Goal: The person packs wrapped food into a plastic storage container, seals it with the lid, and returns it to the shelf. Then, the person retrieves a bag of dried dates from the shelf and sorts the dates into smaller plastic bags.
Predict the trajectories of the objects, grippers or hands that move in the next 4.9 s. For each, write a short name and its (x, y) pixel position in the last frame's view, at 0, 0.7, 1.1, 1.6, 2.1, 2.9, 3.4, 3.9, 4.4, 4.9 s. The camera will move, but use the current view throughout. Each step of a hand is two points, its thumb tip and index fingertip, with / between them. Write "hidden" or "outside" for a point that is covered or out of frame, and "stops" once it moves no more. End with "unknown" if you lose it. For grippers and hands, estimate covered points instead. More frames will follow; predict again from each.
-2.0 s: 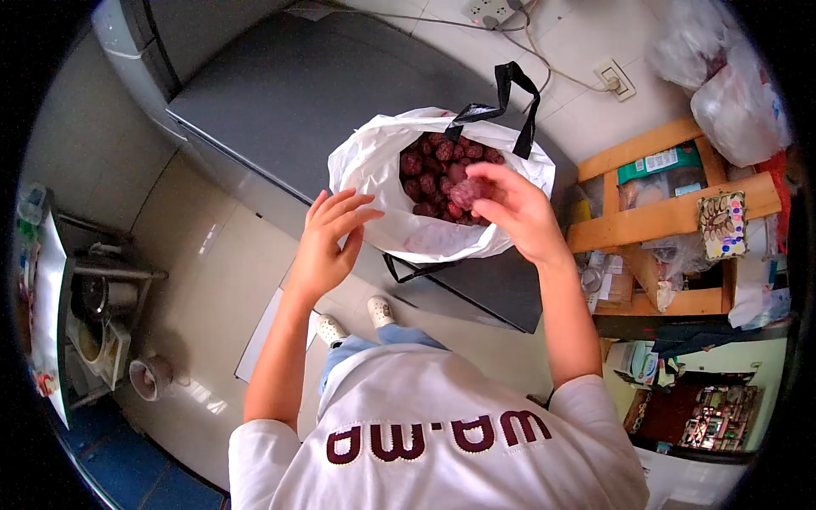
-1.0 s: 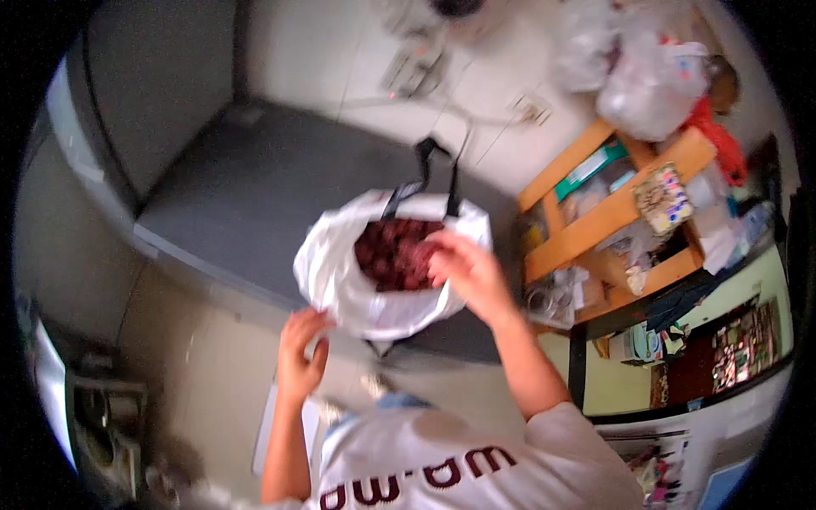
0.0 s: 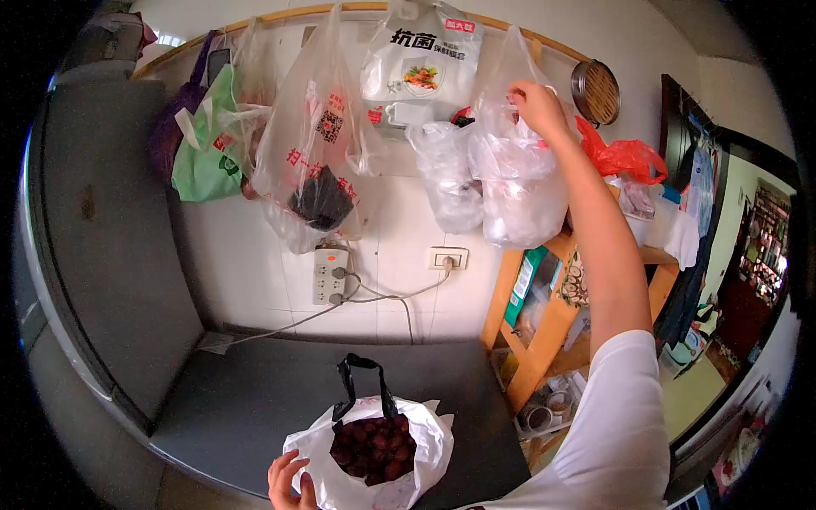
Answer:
crumpled translucent plastic bag: hidden hidden hidden (466, 143) (481, 74) (499, 57) (475, 82) (468, 93) (426, 142) (469, 107)
left hand: (308, 475)/(304, 462) (267, 467)/(267, 456) (273, 449)/(274, 441) (253, 443)/(251, 433) (259, 433)/(254, 421) (263, 445)/(263, 434) (338, 214)/(324, 173) (454, 114)/(467, 76) (458, 142)/(455, 140) (512, 157)/(529, 144)
right hand: (515, 96)/(509, 91) (465, 126)/(464, 125) (484, 155)/(483, 154) (480, 96)/(485, 92) (513, 59)/(507, 46) (554, 59)/(540, 43) (469, 159)/(458, 149) (503, 172)/(494, 164) (561, 193)/(565, 195) (542, 121)/(540, 99)

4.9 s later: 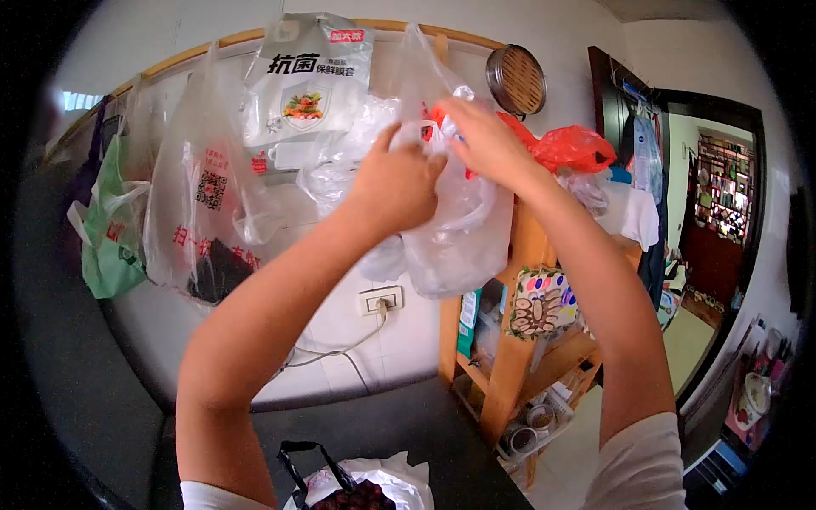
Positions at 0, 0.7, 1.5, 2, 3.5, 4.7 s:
white plastic bag with red print: (453, 121) (477, 83) (401, 293) (282, 320) (438, 145) (426, 156)
left hand: (414, 189)/(436, 165) (439, 223)/(450, 190) (335, 329)/(332, 285) (271, 348)/(255, 302) (436, 191)/(443, 148) (435, 216)/(434, 201)
right hand: (448, 131)/(441, 102) (534, 70)/(541, 64) (506, 220)/(490, 196) (373, 460)/(401, 309) (465, 158)/(460, 153) (457, 101)/(432, 80)

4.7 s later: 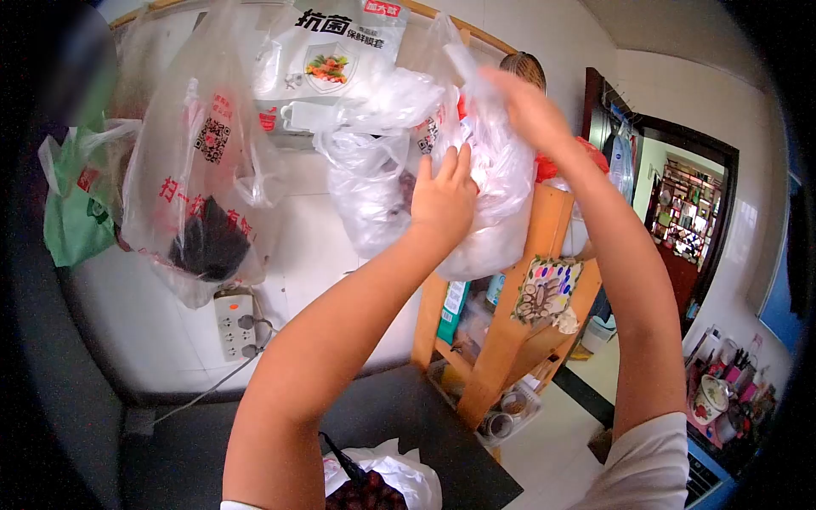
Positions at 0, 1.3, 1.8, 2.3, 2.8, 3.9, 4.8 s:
white plastic bag with red print: (474, 140) (507, 145) (507, 145) (507, 145) hidden hidden hidden
crumpled translucent plastic bag: (393, 99) (379, 100) (369, 79) (395, 108) (382, 146) stops
clear plastic bag with label: (474, 83) (437, 82) (527, 66) (633, 154) (494, 248) (492, 439) (318, 362)
thin translucent plastic bag: hidden hidden hidden (463, 214) (435, 355) (326, 364) (281, 357)
small clear plastic bag: hidden hidden hidden (583, 331) (497, 461) hidden hidden
left hand: (464, 199)/(461, 185) (396, 87)/(379, 56) (317, 97)/(315, 71) (389, 154)/(399, 143) (426, 384)/(422, 342) (286, 387)/(282, 346) (284, 382)/(271, 364)
right hand: (504, 97)/(486, 73) (467, 59)/(467, 58) (598, 57)/(599, 47) (681, 152)/(671, 134) (527, 219)/(519, 199) (512, 408)/(496, 397) (332, 384)/(314, 357)

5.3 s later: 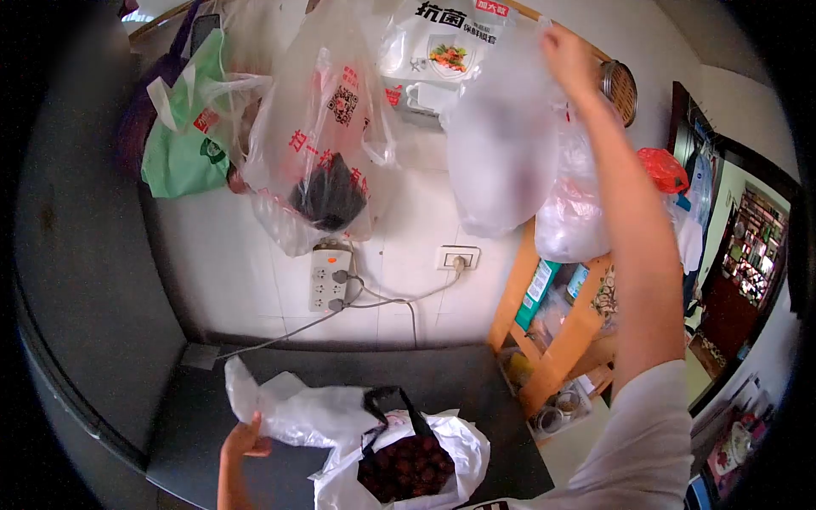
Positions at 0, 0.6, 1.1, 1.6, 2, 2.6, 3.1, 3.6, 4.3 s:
clear plastic bag with label: (500, 140) (414, 64) (280, 299) (291, 365) (301, 363) (240, 347) (213, 451) (184, 444) (184, 444)
thin translucent plastic bag: (306, 411) (291, 453) (291, 453) (291, 453) (291, 453) (291, 453) (291, 453) (291, 453) (262, 439)
thin translucent plastic bag: hidden (492, 166) (419, 489) (419, 489) (419, 489) (419, 489) (419, 489) (355, 414) (178, 486)
left hand: (254, 410)/(259, 420) (277, 350)/(249, 289) (244, 370)/(259, 360) (215, 393)/(259, 404) (223, 388)/(265, 399) (188, 412)/(202, 404) (196, 475)/(211, 490) (236, 481)/(280, 408) (158, 487)/(141, 466)
right hand: (544, 37)/(547, 37) outside (316, 111)/(320, 113) (353, 152)/(355, 164) (369, 153)/(372, 163) (316, 211)/(310, 214) (472, 475)/(429, 470) (412, 335)/(375, 299) (295, 454)/(260, 404)

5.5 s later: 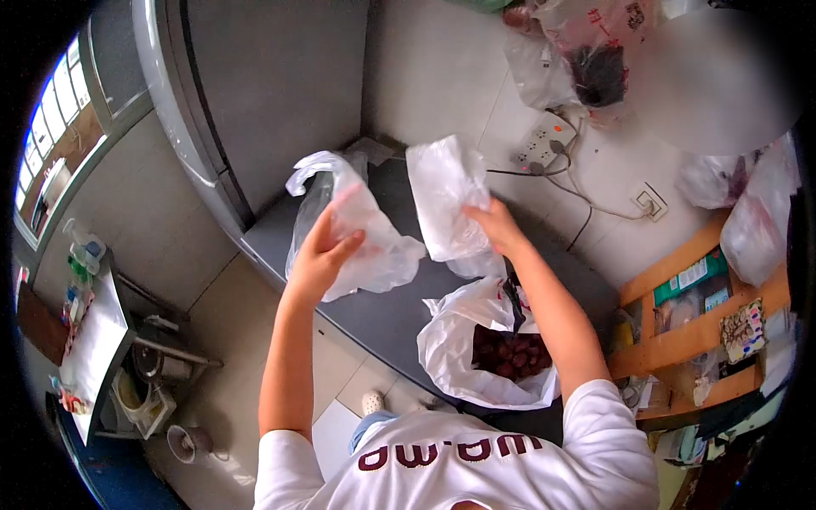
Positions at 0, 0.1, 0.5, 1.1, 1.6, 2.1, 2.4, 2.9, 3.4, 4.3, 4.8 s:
clear plastic bag with label: (312, 217) (312, 217) (312, 217) (312, 217) (312, 217) (312, 217) (312, 217) (312, 217) (312, 217) (334, 242) (344, 271)
thin translucent plastic bag: (450, 201) (460, 189) (532, 157) (605, 234) (763, 168) hidden (756, 117) (748, 150) hidden hidden hidden
thin translucent plastic bag: (361, 227) (378, 216) (479, 241) (544, 279) (687, 157) hidden (742, 118) (735, 155) hidden hidden hidden
left hand: (360, 232)/(350, 194) (378, 225)/(369, 187) (520, 255)/(541, 197) (556, 235)/(561, 192) (695, 117)/(686, 55) (710, 70)/(696, 60) (724, 68)/(717, 76) (730, 83)/(721, 81) (391, 201)/(387, 183) (352, 303)/(350, 294) (386, 271)/(368, 270)
right hand: (464, 212)/(461, 202) (478, 201)/(473, 189) (534, 212)/(523, 192) (623, 240)/(603, 211) (720, 150)/(728, 124) unknown

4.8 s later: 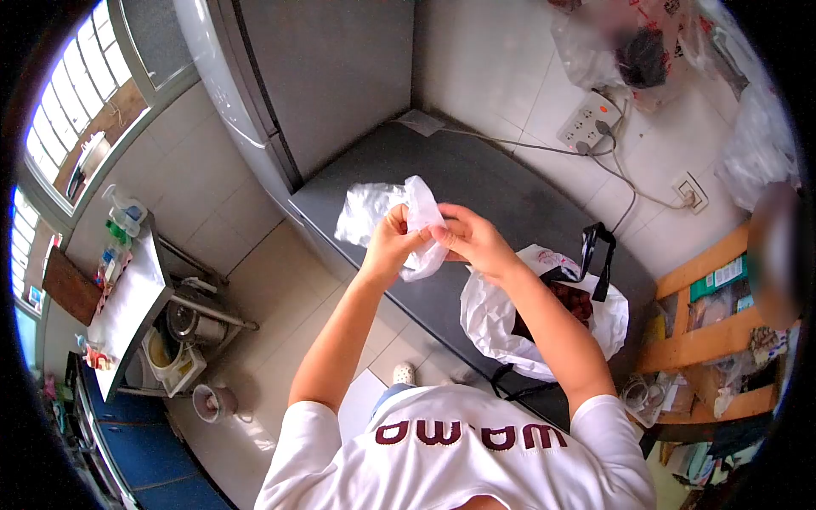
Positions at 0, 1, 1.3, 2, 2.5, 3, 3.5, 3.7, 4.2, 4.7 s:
clear plastic bag with label: (393, 222) (472, 241) (452, 236) (433, 203) (412, 217) (420, 217) outside (427, 177) (386, 131) (432, 188)
left hand: (433, 227)/(415, 226) (425, 285)/(434, 274) (451, 296)/(447, 277) (406, 275)/(416, 270) (363, 235)/(381, 223) (435, 207)/(411, 207) (226, 9)/outside (374, 213)/(373, 202) (364, 213)/(366, 208) (342, 197)/(365, 189)
right hand: (441, 225)/(439, 213) (527, 159)/(520, 166) (505, 162)/(498, 164) (507, 103)/(487, 105) (451, 245)/(441, 222) (437, 232)/(460, 226) (580, 14)/outside (482, 214)/(483, 212) (478, 201)/(468, 195) (508, 164)/(501, 166)

